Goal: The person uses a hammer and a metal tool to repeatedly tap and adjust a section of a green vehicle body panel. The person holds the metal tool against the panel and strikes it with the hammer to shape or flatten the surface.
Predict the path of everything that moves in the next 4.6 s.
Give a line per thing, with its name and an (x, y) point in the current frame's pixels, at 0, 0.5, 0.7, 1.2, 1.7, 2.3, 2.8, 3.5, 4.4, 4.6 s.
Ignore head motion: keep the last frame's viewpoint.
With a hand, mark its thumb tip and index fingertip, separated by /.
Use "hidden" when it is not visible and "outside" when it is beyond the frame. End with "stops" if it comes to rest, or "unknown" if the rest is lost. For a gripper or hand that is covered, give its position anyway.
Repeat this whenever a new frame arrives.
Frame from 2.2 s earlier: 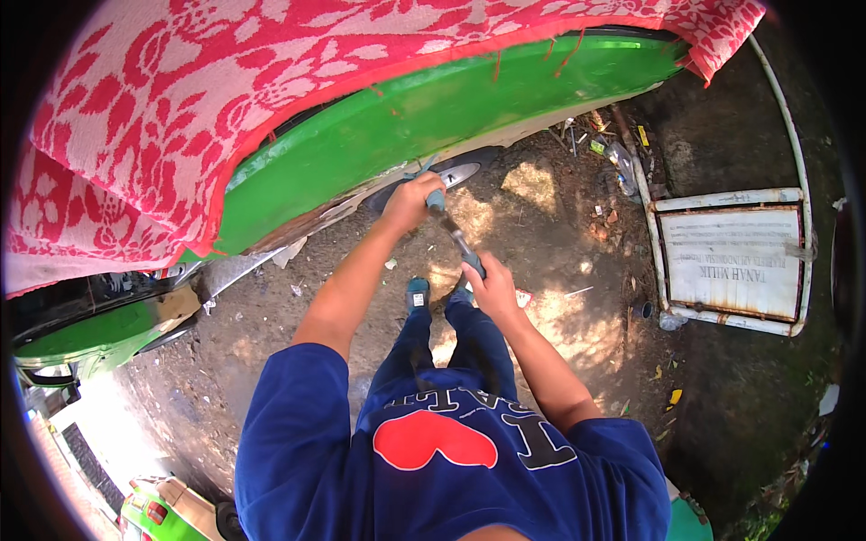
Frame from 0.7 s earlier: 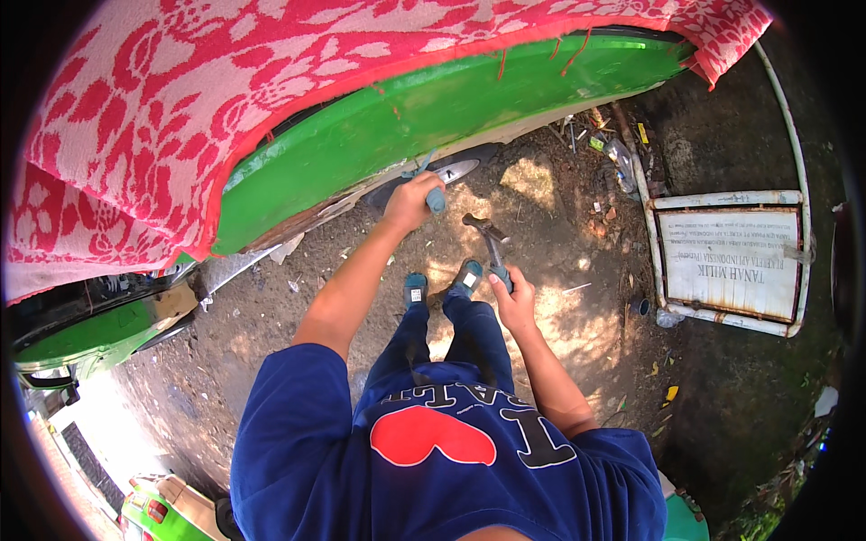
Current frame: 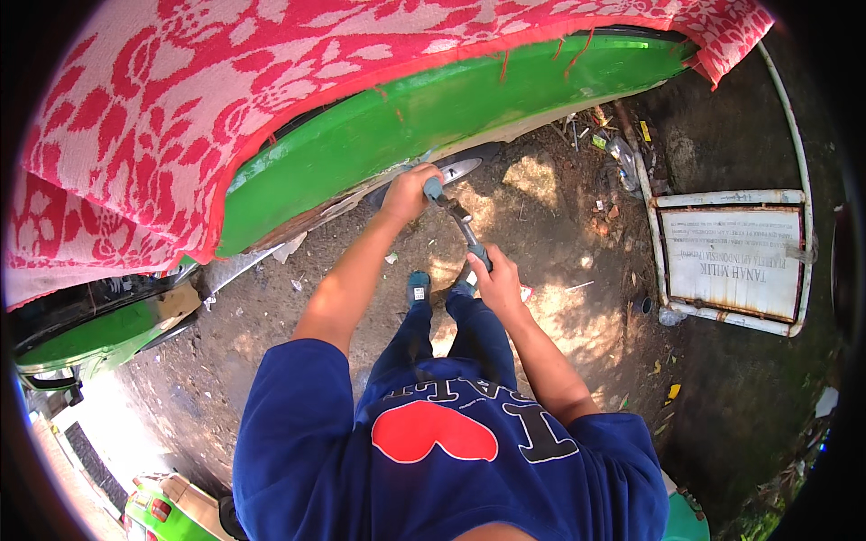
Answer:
hammer with teal-wrapped grip: (474, 243) (495, 243) (495, 248) (478, 243) (482, 239) (499, 250) (502, 252) (508, 252) (500, 238) (508, 243)
thin metal tool with teal-wrapped handle: (426, 181) (433, 186) (435, 188) (435, 181) (436, 180) (435, 189) (443, 185) stops
left hand: (430, 195)/(440, 183) (436, 199)/(445, 186) (437, 199)/(445, 188) (437, 193)/(445, 182) (437, 195)/(446, 181) (440, 200)/(448, 190) (446, 196)/(453, 186) (450, 195)/(455, 184) stops
right hand: (474, 261)/(481, 255) (488, 260)/(494, 257) (490, 265)/(496, 263) (477, 260)/(484, 254) (479, 254)/(485, 253) (493, 268)/(499, 265) (498, 271)/(503, 268) (504, 270)/(508, 266) (495, 253)/(500, 251) (502, 258)/(507, 258)

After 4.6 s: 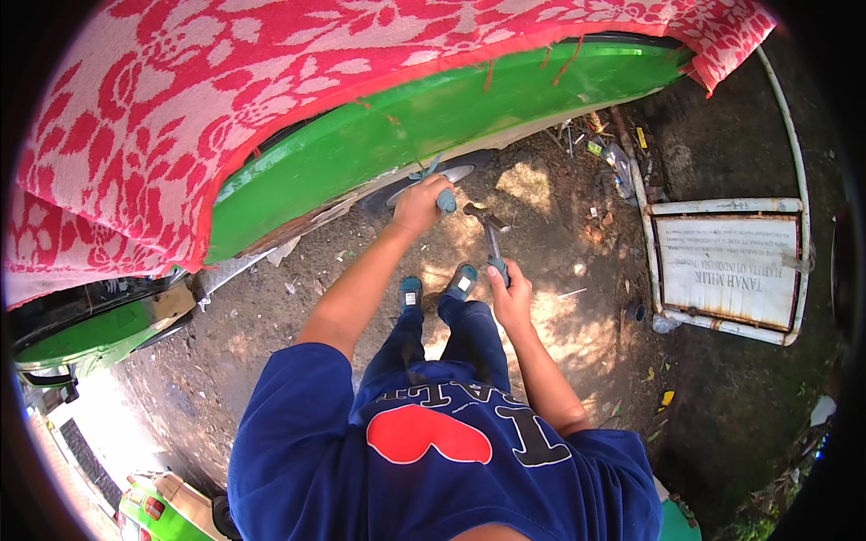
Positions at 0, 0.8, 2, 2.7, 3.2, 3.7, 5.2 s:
hammer with teal-wrapped grip: (495, 252) (512, 226) (520, 267) (538, 276) (559, 256) (550, 235) (565, 217)
thin metal tool with teal-wrapped handle: (437, 189) (454, 171) (427, 199) (470, 185) (485, 177) (485, 175) (485, 167)
left hand: (441, 203)/(449, 190) (462, 183)/(468, 172) (432, 216)/(440, 197) (472, 202)/(481, 193) (492, 192)/(502, 186) (498, 186)/(500, 180) (501, 175)/(501, 168)
right hand: (489, 267)/(493, 267) (503, 236)/(497, 240) (516, 275)/(511, 279) (532, 285)/(525, 286) (557, 263)/(549, 265) (545, 236)/(531, 239) (568, 216)/(553, 223)

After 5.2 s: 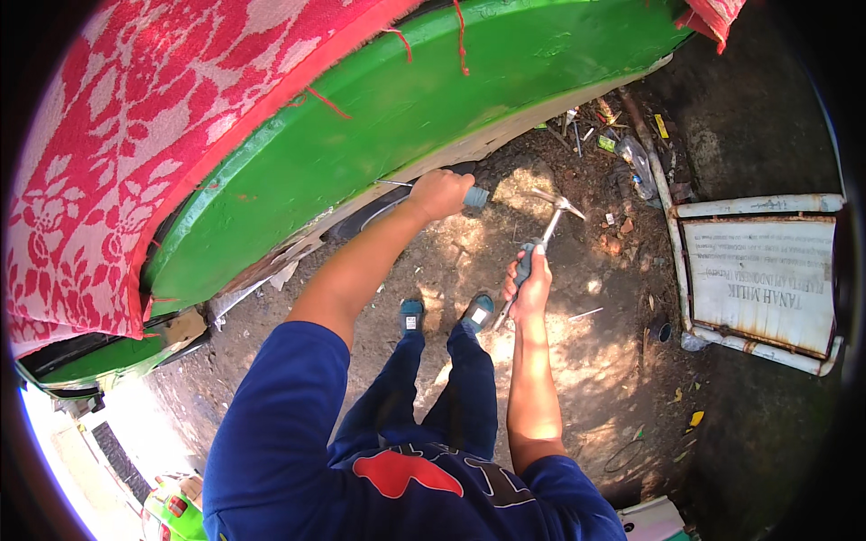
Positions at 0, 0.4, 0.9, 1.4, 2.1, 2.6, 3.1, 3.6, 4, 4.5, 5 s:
hammer with teal-wrapped grip: (537, 248) (504, 251) (518, 251) (515, 248) (504, 245) (518, 250) (529, 269) (527, 274) (498, 272) stops
thin metal tool with teal-wrapped handle: (440, 191) (432, 199) (434, 196) (434, 195) (423, 194) (397, 210) (433, 208) (441, 201) (435, 205) stops
left hand: (461, 198)/(460, 189) (456, 209)/(456, 200) (459, 204)/(456, 196) (454, 203)/(454, 193) (446, 199)/(446, 188) (422, 217)/(419, 208) (454, 223)/(454, 214) (455, 210)/(457, 205) (450, 217)/(451, 209) stops
right hand: (541, 247)/(522, 256) (504, 255)/(489, 268) (522, 256)/(500, 265) (518, 253)/(498, 265) (501, 250)/(491, 266) (521, 253)/(505, 267) (531, 275)/(515, 287) (527, 280)/(510, 288) (494, 270)/(475, 282) (504, 271)/(487, 282) (487, 268)/(475, 281)

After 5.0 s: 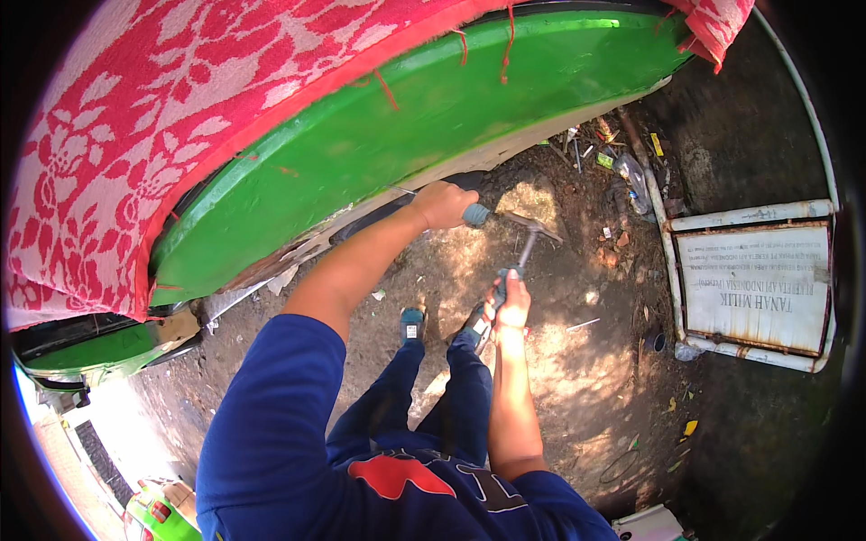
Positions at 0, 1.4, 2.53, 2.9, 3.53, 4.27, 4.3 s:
hammer with teal-wrapped grip: (518, 269) (519, 262) (495, 251) (510, 256) (488, 256) (495, 254) (502, 253)
thin metal tool with teal-wrapped handle: (448, 204) (441, 207) (426, 217) (431, 201) (432, 209) stops
left hand: (470, 217)/(466, 206) (459, 220)/(464, 203) (446, 227)/(445, 217) (456, 210)/(452, 199) (447, 218)/(450, 212) stops

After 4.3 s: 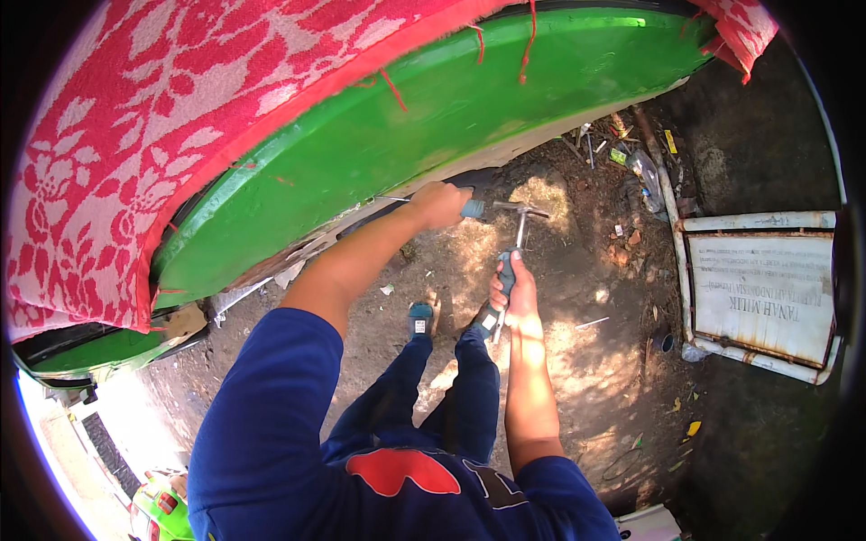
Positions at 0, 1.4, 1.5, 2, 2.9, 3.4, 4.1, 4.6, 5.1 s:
hammer with teal-wrapped grip: (516, 250) (498, 245) (510, 247) (532, 266) (545, 314) (486, 310) (389, 314) (452, 328) (472, 327)
thin metal tool with teal-wrapped handle: (438, 203) (393, 212) (385, 217) (411, 218) (363, 242) (356, 242) (358, 242) (348, 243) (365, 240)
left hand: (456, 214)/(458, 204) (420, 216)/(419, 204) (411, 219)/(409, 208) (433, 231)/(436, 215) (376, 251)/(365, 237) (373, 250)/(361, 238) (377, 248)/(363, 237) (368, 245)/(355, 237) (378, 247)/(368, 239)
right hand: (520, 252)/(502, 270) (491, 245)/(479, 265) (509, 246)/(493, 263) (533, 267)/(518, 285) (542, 321)/(531, 339) (478, 323)/(486, 337) (386, 334)/(406, 325) (447, 349)/(467, 349) (464, 346)/(482, 347)

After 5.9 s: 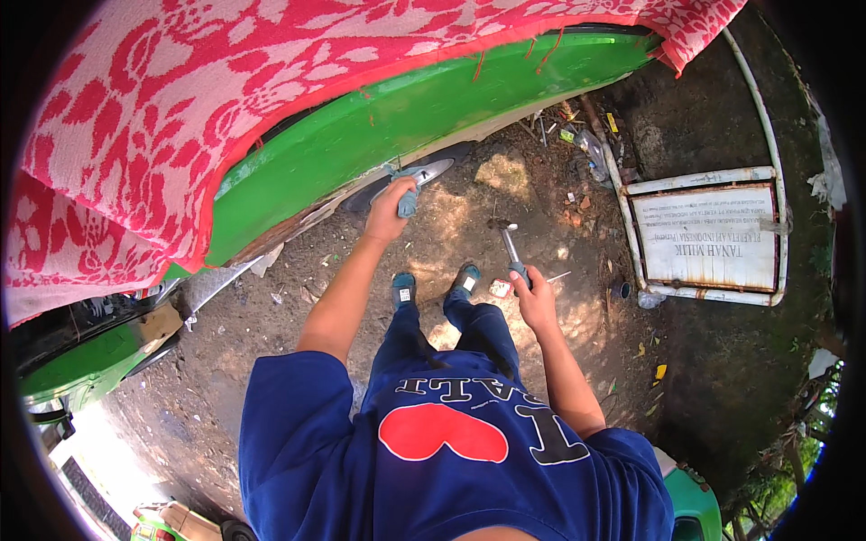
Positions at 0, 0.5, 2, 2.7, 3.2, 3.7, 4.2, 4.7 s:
hammer with teal-wrapped grip: (514, 260) (519, 262) (540, 266) (555, 264) (554, 269) (570, 261) (588, 253) (584, 239)
thin metal tool with teal-wrapped handle: (405, 193) (408, 197) (440, 176) (426, 193) (420, 200) (447, 175) (463, 174) (481, 175)
left hand: (408, 204)/(411, 187) (410, 213)/(418, 196) (458, 191)/(462, 180) (443, 210)/(449, 201) (439, 218)/(443, 208) (451, 194)/(465, 182) (463, 191)/(483, 186) (488, 194)/(500, 191)
right hand: (511, 273)/(515, 274) (515, 272)/(514, 274) (539, 275)/(536, 282) (555, 269)/(548, 274) (552, 275)/(547, 279) (567, 265)/(562, 273) (583, 261)/(577, 266) (583, 246)/(575, 248)

